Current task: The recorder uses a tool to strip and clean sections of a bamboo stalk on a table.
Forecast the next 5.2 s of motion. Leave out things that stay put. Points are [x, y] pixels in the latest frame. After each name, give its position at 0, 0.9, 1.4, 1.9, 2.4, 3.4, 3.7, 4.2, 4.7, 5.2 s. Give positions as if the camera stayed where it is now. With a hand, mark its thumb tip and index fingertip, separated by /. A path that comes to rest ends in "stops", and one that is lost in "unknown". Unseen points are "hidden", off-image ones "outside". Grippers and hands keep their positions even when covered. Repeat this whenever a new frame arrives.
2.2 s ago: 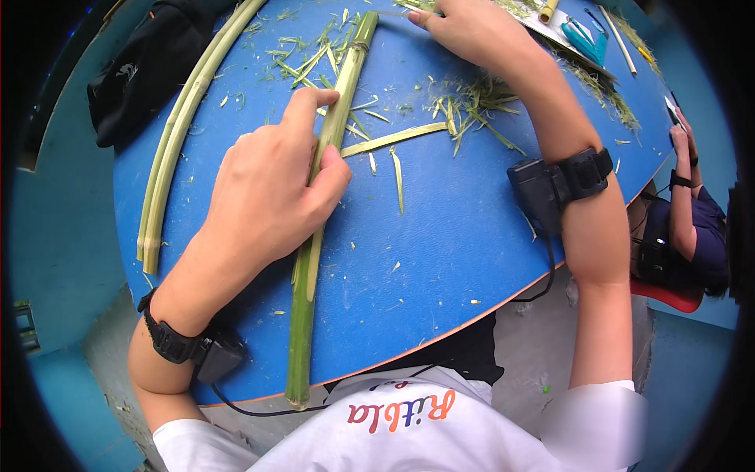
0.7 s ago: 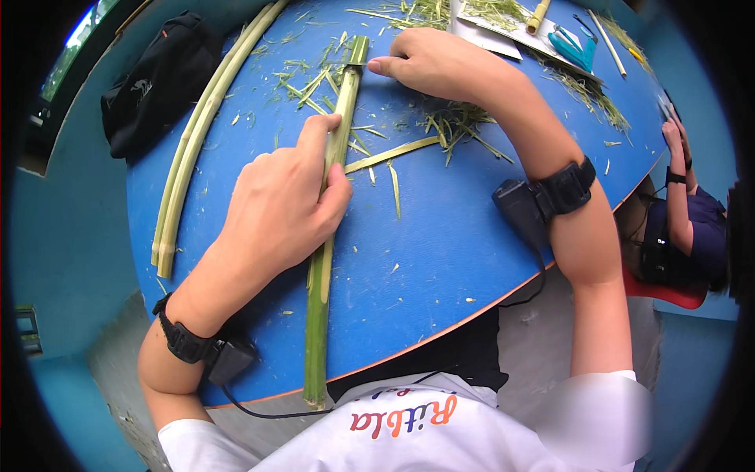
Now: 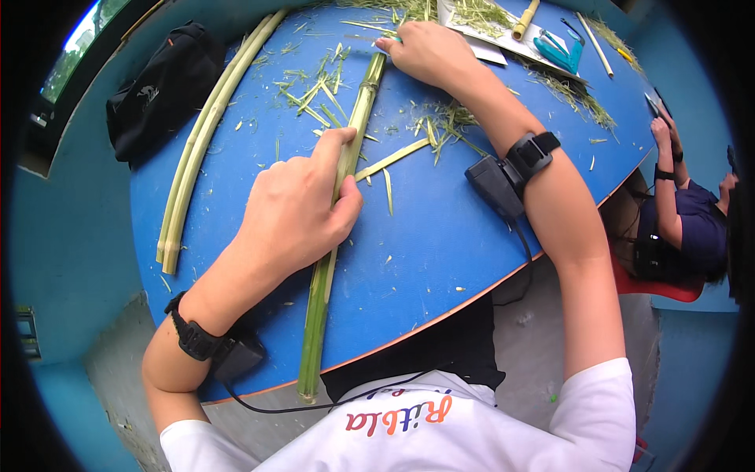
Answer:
partly peeled green bamboo stalk: [336, 218] [338, 223] [325, 211] [308, 205] [290, 186] [308, 199] [312, 208] [303, 202] [312, 207] [312, 205]
knife with teal and black handle: [394, 39] [403, 55] [410, 30] [387, 59] [392, 44] [385, 62] [385, 59] [365, 63] [392, 60] [360, 60]
left hand: [347, 181]/[345, 141] [342, 182]/[347, 139] [328, 170]/[333, 123] [329, 149]/[305, 124] [295, 112]/[291, 107] [322, 172]/[300, 141] [319, 167]/[296, 153] [320, 156]/[320, 97] [329, 154]/[328, 102] [333, 155]/[331, 104]
right hand: [383, 43]/[415, 50] [384, 59]/[416, 62] [399, 27]/[428, 36] [393, 32]/[423, 38] [401, 26]/[429, 34] [377, 80]/[404, 68] [375, 80]/[407, 69] [367, 60]/[397, 69] [387, 58]/[418, 68] [365, 63]/[397, 67]

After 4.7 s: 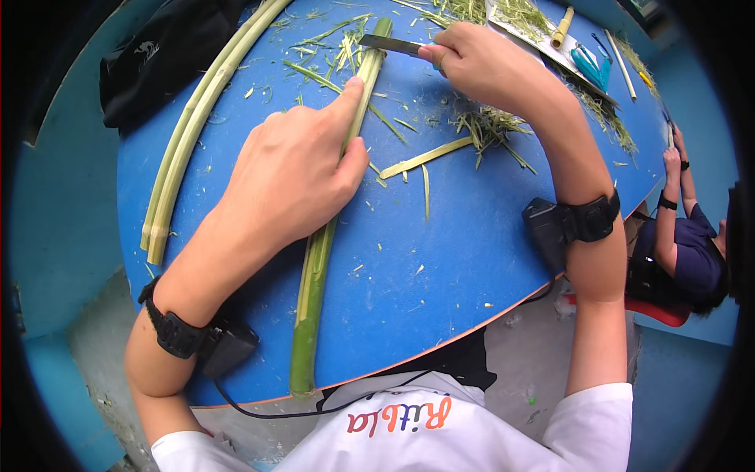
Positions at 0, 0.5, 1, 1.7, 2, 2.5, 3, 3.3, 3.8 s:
partly peeled green bamboo stalk: [330, 201] [331, 199] [354, 207] [348, 213] [331, 185] [347, 194] [345, 223] stops
knife with teal and black handle: [427, 52] [393, 47] [425, 70] [411, 61] [393, 52] [412, 64] [407, 36] [410, 76] [432, 70]
left hand: [355, 146]/[357, 88] [359, 147]/[360, 91] [375, 150]/[356, 118] [377, 146]/[353, 138] [359, 129]/[340, 116] [367, 138]/[345, 131] [371, 162]/[354, 145] [367, 162]/[349, 149] [359, 177]/[345, 121]
right hand: [424, 49]/[451, 64] [399, 50]/[430, 60] [424, 79]/[444, 75] [419, 64]/[419, 62] [397, 54]/[395, 52] [422, 69]/[423, 68] [420, 52]/[423, 50] [429, 85]/[434, 81] [424, 85]/[446, 74]

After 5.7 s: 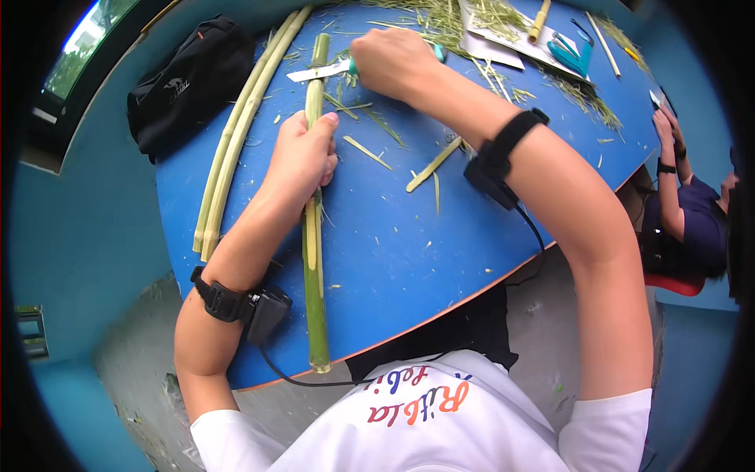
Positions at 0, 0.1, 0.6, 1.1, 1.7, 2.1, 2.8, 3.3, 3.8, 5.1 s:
partly peeled green bamboo stalk: [313, 198] [304, 195] [307, 192] [330, 198] [310, 183] [323, 194] [350, 212] [344, 215] [349, 218] [301, 214]
knife with teal and black handle: [353, 66] [342, 59] [377, 41] [357, 69] outside [390, 25] [402, 54] [414, 74] [408, 72] [384, 69]
left hand: [339, 115]/[331, 129] [328, 112]/[319, 126] [338, 115]/[330, 130] [344, 113]/[338, 134] [342, 118]/[337, 133] [340, 109]/[347, 122] [377, 134]/[371, 143] [378, 139]/[372, 139] [372, 123]/[372, 137] [340, 145]/[330, 142]
right hand: [375, 68]/[376, 65] [361, 61]/[361, 60] [391, 48]/[398, 46] [380, 76]/[382, 72] outside [379, 37]/[416, 42] [372, 75]/[393, 74] [404, 86]/[434, 83] [395, 86]/[424, 79] [366, 77]/[400, 87]

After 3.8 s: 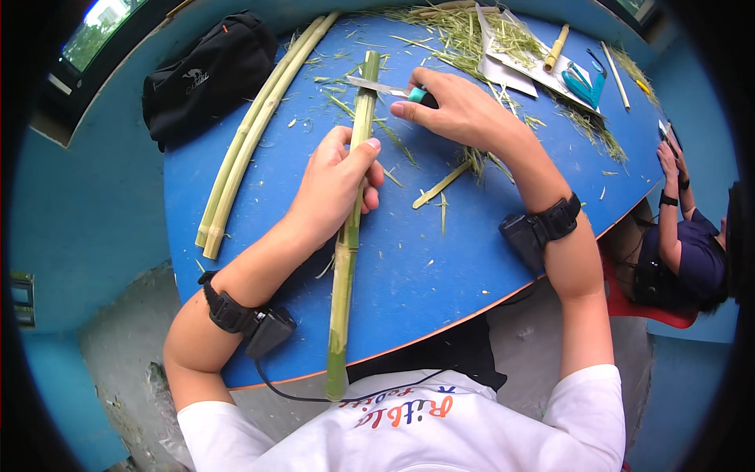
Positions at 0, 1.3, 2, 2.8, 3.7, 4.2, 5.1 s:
partly peeled green bamboo stalk: [350, 221] [310, 210] [313, 210] [308, 206] [317, 207] [307, 212] [285, 201]
knife with teal and black handle: [414, 94] [394, 90] [419, 60] [408, 61] [391, 74] [415, 69] [368, 74]
left hand: [379, 137]/[377, 150] [351, 153]/[342, 149] [355, 158]/[348, 151] [351, 155]/[343, 149] [358, 157]/[348, 147] [350, 165]/[340, 157] [324, 148]/[316, 144]
right hand: [402, 106]/[428, 102] [378, 96]/[406, 107] [401, 61]/[427, 81] [400, 61]/[422, 83] [400, 78]/[401, 79] [410, 77]/[422, 80] [386, 82]/[389, 81]

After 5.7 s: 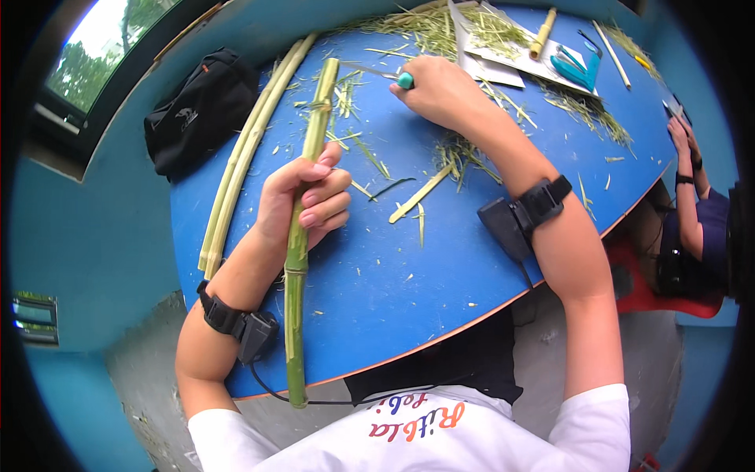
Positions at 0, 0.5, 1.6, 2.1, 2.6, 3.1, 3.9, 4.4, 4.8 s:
partly peeled green bamboo stalk: [298, 230] [325, 235] [322, 242] [338, 238] [338, 248] [318, 233] [299, 221] [326, 246] [330, 244]
knife with teal and black handle: [402, 80] [389, 91] [391, 98] [380, 120] [391, 91] [367, 132] [343, 122] [372, 100] [378, 112]
left hand: [326, 164]/[324, 170] [331, 140]/[347, 147] [357, 170]/[358, 168] [368, 184]/[361, 169] [378, 195]/[371, 179] [345, 181]/[340, 166] [318, 175]/[316, 161] [355, 188]/[347, 171] [355, 182]/[347, 167]
right hand: [396, 87]/[417, 90] [373, 108]/[407, 98] [401, 107]/[404, 106] [393, 125]/[392, 124] [400, 99]/[404, 97] [375, 140]/[380, 137] [359, 128]/[359, 123] [385, 113]/[384, 110] [390, 123]/[390, 120]

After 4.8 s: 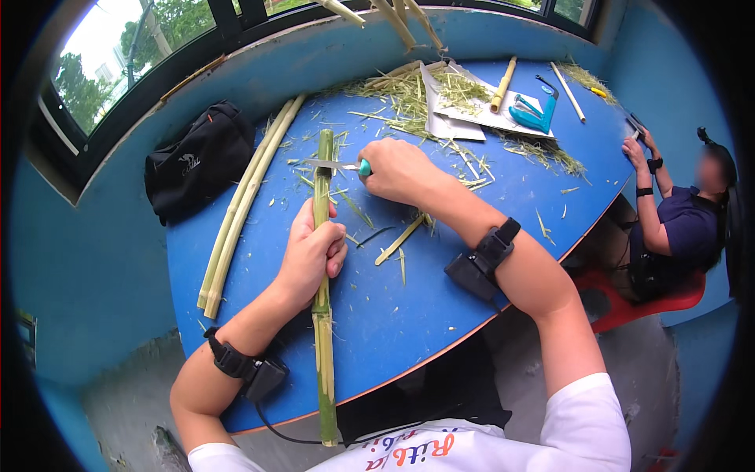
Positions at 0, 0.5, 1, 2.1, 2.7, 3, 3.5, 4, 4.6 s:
partly peeled green bamboo stalk: [321, 287] [318, 286] [330, 289] [329, 295] [303, 276] [312, 267] [307, 274] [301, 271] [320, 277]
knife with teal and black handle: [362, 168] [354, 174] [374, 133] [399, 96] [377, 114] [362, 135] [353, 155] [344, 147] [351, 176]
left hand: [344, 229]/[337, 216] [340, 228]/[333, 215] [367, 253]/[364, 238] [367, 250]/[361, 236] [305, 203]/[321, 198] [303, 187]/[321, 183] [316, 190]/[321, 196] [325, 204]/[315, 198] [339, 196]/[324, 202]
right hand: [373, 177]/[373, 175] [367, 182]/[367, 180] [382, 145]/[386, 141] [395, 101]/[398, 117] [373, 116]/[386, 131] [358, 145]/[378, 144] [348, 167]/[369, 159] [342, 159]/[365, 156] [350, 185]/[374, 182]

